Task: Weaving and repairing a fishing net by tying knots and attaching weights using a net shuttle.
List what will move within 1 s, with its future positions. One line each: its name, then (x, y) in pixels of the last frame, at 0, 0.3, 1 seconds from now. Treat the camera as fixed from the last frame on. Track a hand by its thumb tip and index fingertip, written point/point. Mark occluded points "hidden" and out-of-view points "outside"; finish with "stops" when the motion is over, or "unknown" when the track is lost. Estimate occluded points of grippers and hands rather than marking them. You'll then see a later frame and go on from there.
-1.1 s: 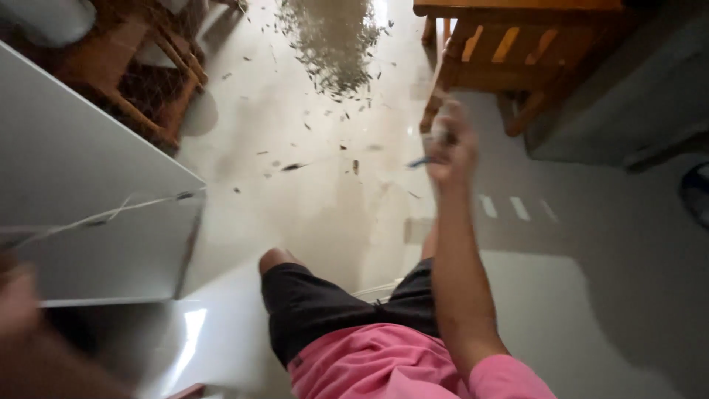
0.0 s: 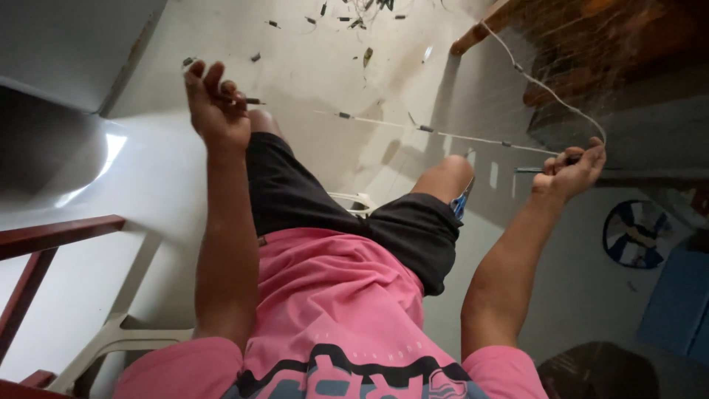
fishing net with weighted white line: (423, 129) (411, 136) (425, 6)
slim dark blue net shuttle: (536, 170) (528, 177) (346, 169)
left hand: (189, 75)/(198, 67) (161, 76)/(165, 66) (279, 94)/(336, 113)
right hand: (604, 152)/(594, 140) (592, 156)/(588, 149) (355, 107)/(366, 115)

